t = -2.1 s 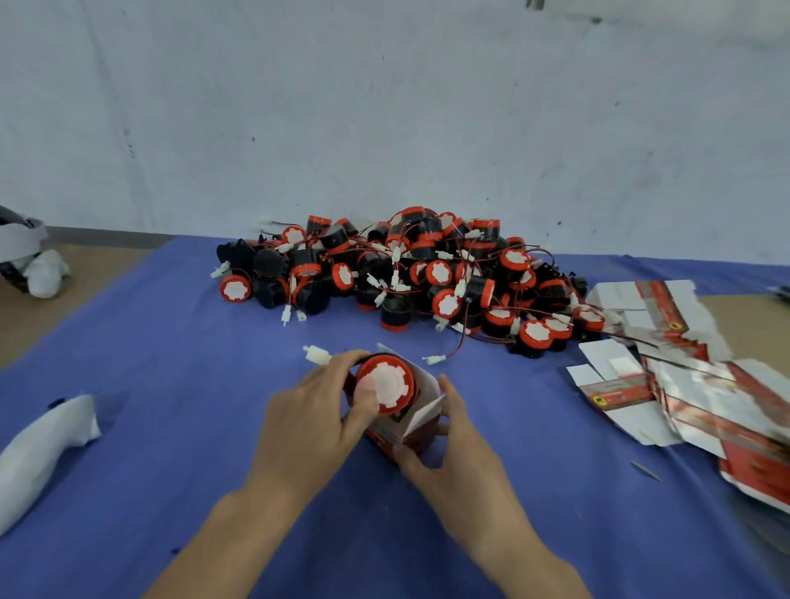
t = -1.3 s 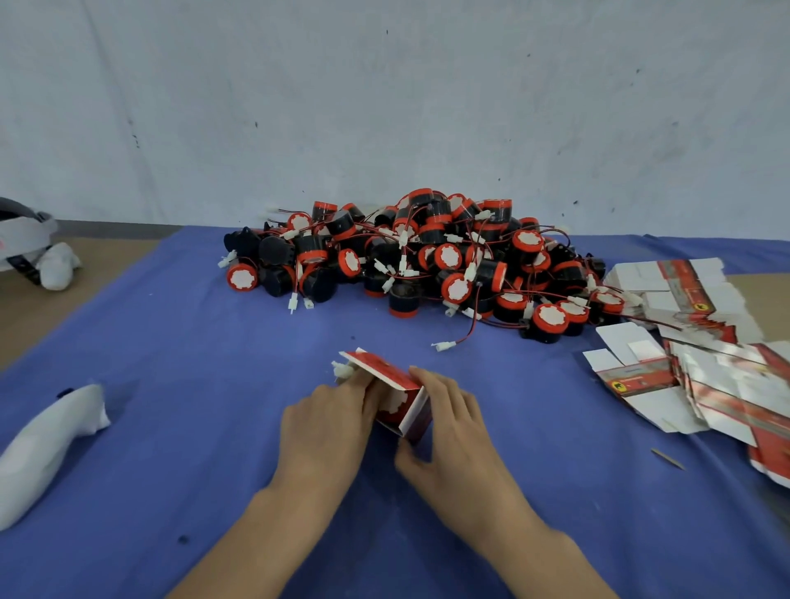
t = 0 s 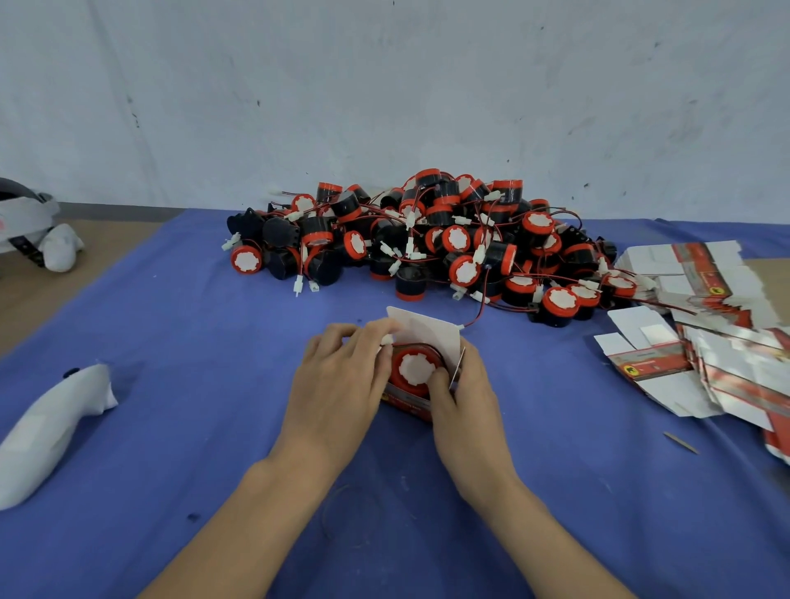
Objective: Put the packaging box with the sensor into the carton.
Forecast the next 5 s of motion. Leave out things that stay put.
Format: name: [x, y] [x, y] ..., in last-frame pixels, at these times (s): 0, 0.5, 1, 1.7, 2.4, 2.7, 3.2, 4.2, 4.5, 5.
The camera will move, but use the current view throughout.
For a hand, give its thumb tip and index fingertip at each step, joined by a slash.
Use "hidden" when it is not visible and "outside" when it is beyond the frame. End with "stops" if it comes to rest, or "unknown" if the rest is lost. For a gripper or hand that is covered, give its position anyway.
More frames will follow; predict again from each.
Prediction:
red and black round sensor: [415, 369] [417, 372] [414, 376] [413, 379] [419, 375] [422, 369] [428, 369] [422, 387] [407, 396] hidden
red and white packaging box: [420, 371] [420, 374] [416, 375] [416, 377] [420, 377] [423, 372] [428, 376] [424, 392] [406, 401] [402, 404]
left hand: [386, 350]/[391, 325] [390, 354]/[391, 339] [387, 357]/[389, 341] [382, 358]/[378, 357] [394, 363]/[373, 376] [401, 365]/[386, 375] [381, 345]/[401, 342] [390, 340]/[393, 334] [390, 356]/[405, 361] [401, 355]/[411, 346]
right hand: [437, 371]/[436, 333] [424, 370]/[431, 339] [420, 379]/[420, 349] [417, 375]/[423, 358] [424, 370]/[434, 327] [428, 361]/[441, 325] [484, 339]/[455, 340] [465, 356]/[449, 344] [450, 365]/[432, 355] [423, 382]/[404, 377]

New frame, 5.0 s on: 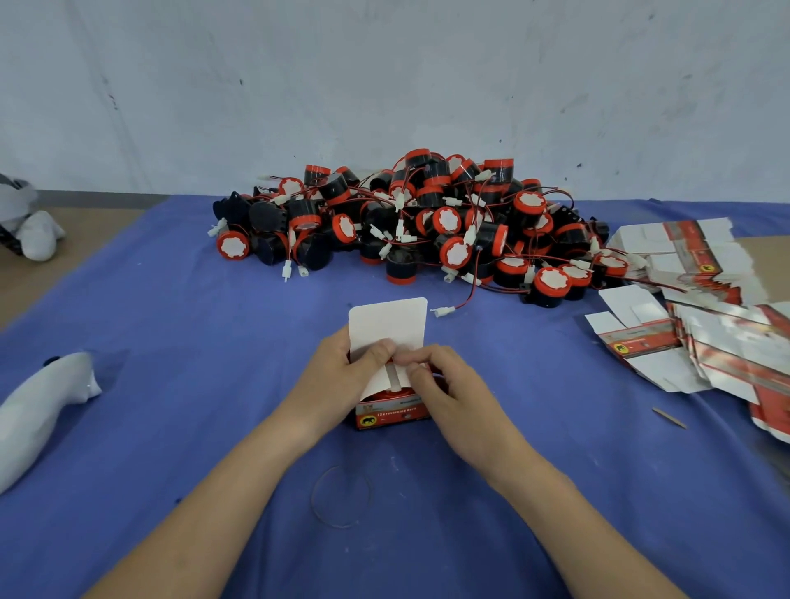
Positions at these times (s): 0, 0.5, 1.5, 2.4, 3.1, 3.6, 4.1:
red and white packaging box: [391, 385] [393, 384] [406, 385] [415, 377] [416, 383] [420, 380] [422, 380]
left hand: [390, 337]/[400, 327] [384, 342]/[390, 339] [403, 388]/[399, 370] [410, 366]/[412, 351] [409, 373]/[403, 373] [416, 389]/[417, 367] [411, 390]/[420, 376]
right hand: [413, 363]/[393, 358] [408, 360]/[418, 326] [408, 409]/[418, 345] [436, 368]/[426, 355] [432, 367]/[418, 359] [441, 395]/[417, 363] [445, 394]/[420, 361]

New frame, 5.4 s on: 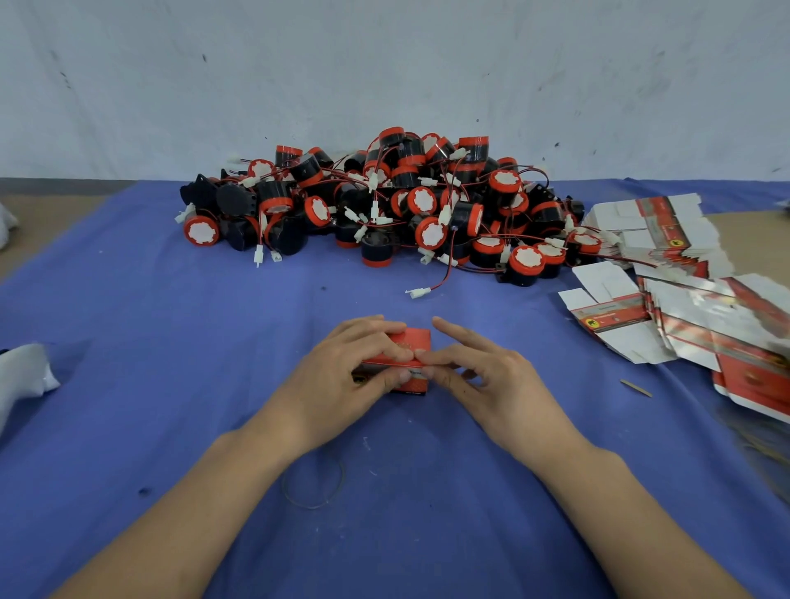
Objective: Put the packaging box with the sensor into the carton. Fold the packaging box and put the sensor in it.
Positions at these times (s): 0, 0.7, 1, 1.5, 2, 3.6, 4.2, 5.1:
red and white packaging box: [399, 361] [400, 359] [394, 358] [391, 341] [362, 332] hidden hidden hidden
left hand: [407, 372]/[409, 362] [408, 372]/[414, 360] [407, 362]/[406, 342] [388, 325]/[390, 310] [349, 299]/[356, 310] outside [404, 328]/[423, 324] [418, 315]/[435, 290]
right hand: [427, 371]/[411, 361] [422, 388]/[414, 364] [416, 372]/[414, 340] [421, 318]/[399, 307] [385, 305]/[373, 316] outside/[744, 419] [509, 301]/[515, 271] [605, 248]/[583, 277]

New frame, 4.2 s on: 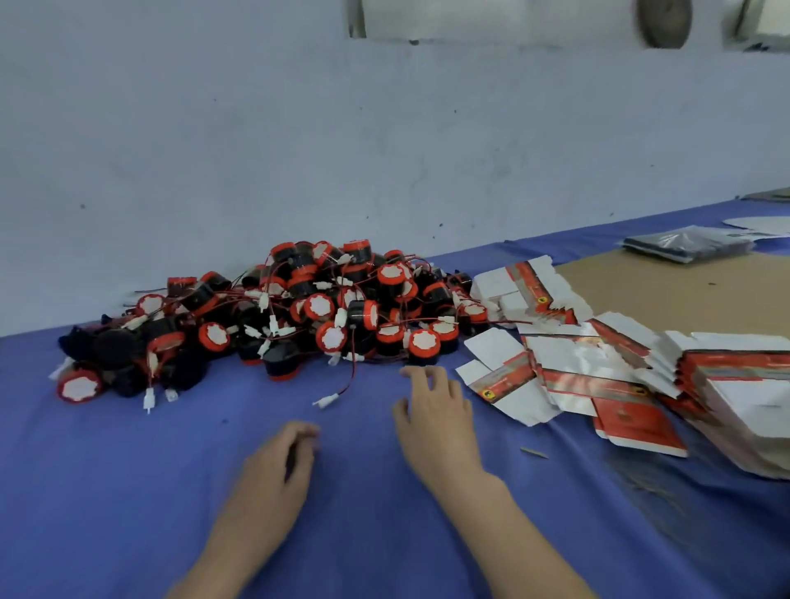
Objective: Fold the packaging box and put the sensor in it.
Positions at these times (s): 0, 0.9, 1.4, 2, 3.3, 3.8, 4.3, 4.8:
red and white packaging box: hidden [409, 355] [349, 440] [340, 429] [335, 440] [337, 453] [278, 432] [295, 455]
left hand: [308, 449]/[325, 441] [304, 444]/[317, 413] [355, 484]/[342, 405] [351, 477]/[318, 399] [360, 487]/[315, 393] [368, 475]/[300, 390] [348, 458]/[247, 368] [285, 425]/[314, 385]
right hand: [404, 395]/[405, 363] [451, 344]/[443, 371] [375, 394]/[362, 378] [362, 445]/[361, 355] [353, 436]/[353, 367] [362, 457]/[320, 392] [298, 419]/[276, 378] [279, 464]/[290, 385]

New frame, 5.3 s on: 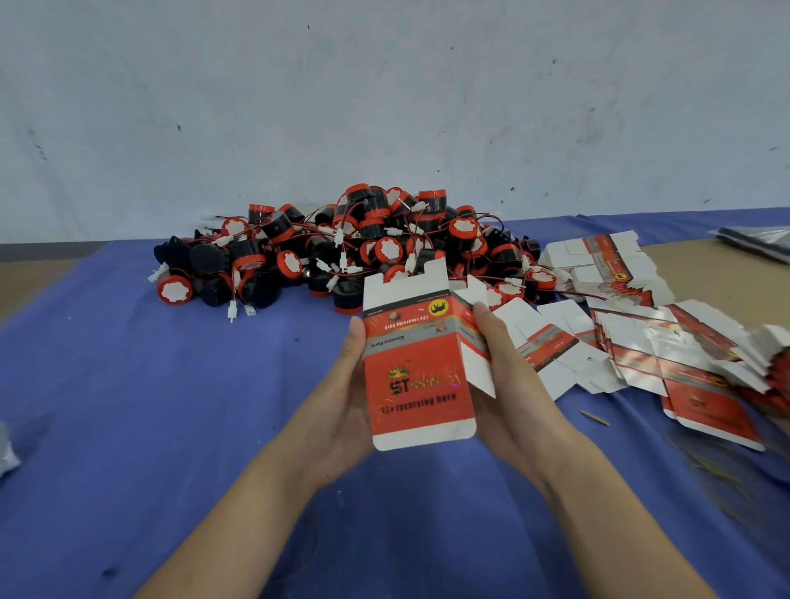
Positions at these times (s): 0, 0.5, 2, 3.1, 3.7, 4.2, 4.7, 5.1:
red and white packaging box: [417, 352] [410, 355] [396, 388] [404, 380] [394, 374] [398, 379] [382, 352] [417, 360]
left hand: [361, 319]/[418, 328] [366, 327]/[410, 335] [402, 356]/[415, 340] [405, 356]/[410, 336] [377, 334]/[415, 341] [377, 340]/[407, 355] [377, 387]/[401, 379] [393, 372]/[413, 346]
right hand: [472, 304]/[431, 318] [434, 346]/[430, 320] [407, 362]/[401, 318] [384, 396]/[422, 301] [378, 421]/[415, 301] [396, 431]/[408, 319] [387, 428]/[410, 330] [417, 397]/[428, 346]

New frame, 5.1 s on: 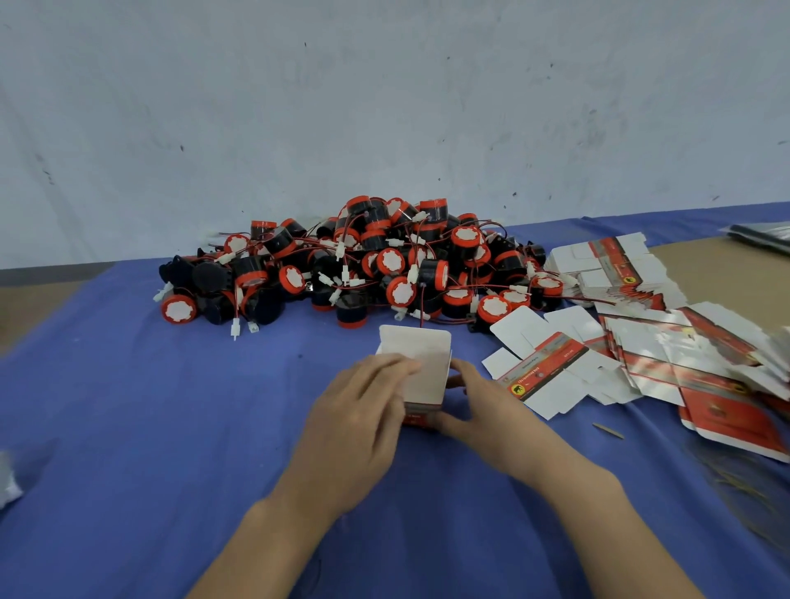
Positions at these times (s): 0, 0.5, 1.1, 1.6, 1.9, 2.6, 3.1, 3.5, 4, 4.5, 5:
red and white packaging box: [416, 383] [444, 364] stops
red and black round sensor: [433, 274] [433, 274] [433, 274] [320, 336] [345, 368] [507, 327] [510, 338] [523, 352] [483, 348] [430, 322] [413, 314]
left hand: [396, 391]/[416, 362] [407, 315]/[410, 324] [415, 344]/[409, 348] [344, 170]/[365, 186] [331, 146]/[354, 158] [408, 346]/[401, 347] [491, 417]/[501, 416] [458, 413]/[452, 416] [478, 354]/[465, 334] [379, 277]/[381, 272] [382, 285]/[400, 283]
right hand: [422, 413]/[432, 360] [454, 381]/[484, 307] [485, 324]/[505, 288] [447, 264]/[457, 223] [362, 322]/[342, 287] [519, 304]/[493, 301] [547, 311]/[506, 347] [520, 338]/[492, 336] [471, 299]/[459, 302] [432, 323]/[450, 298] [475, 307]/[459, 296]

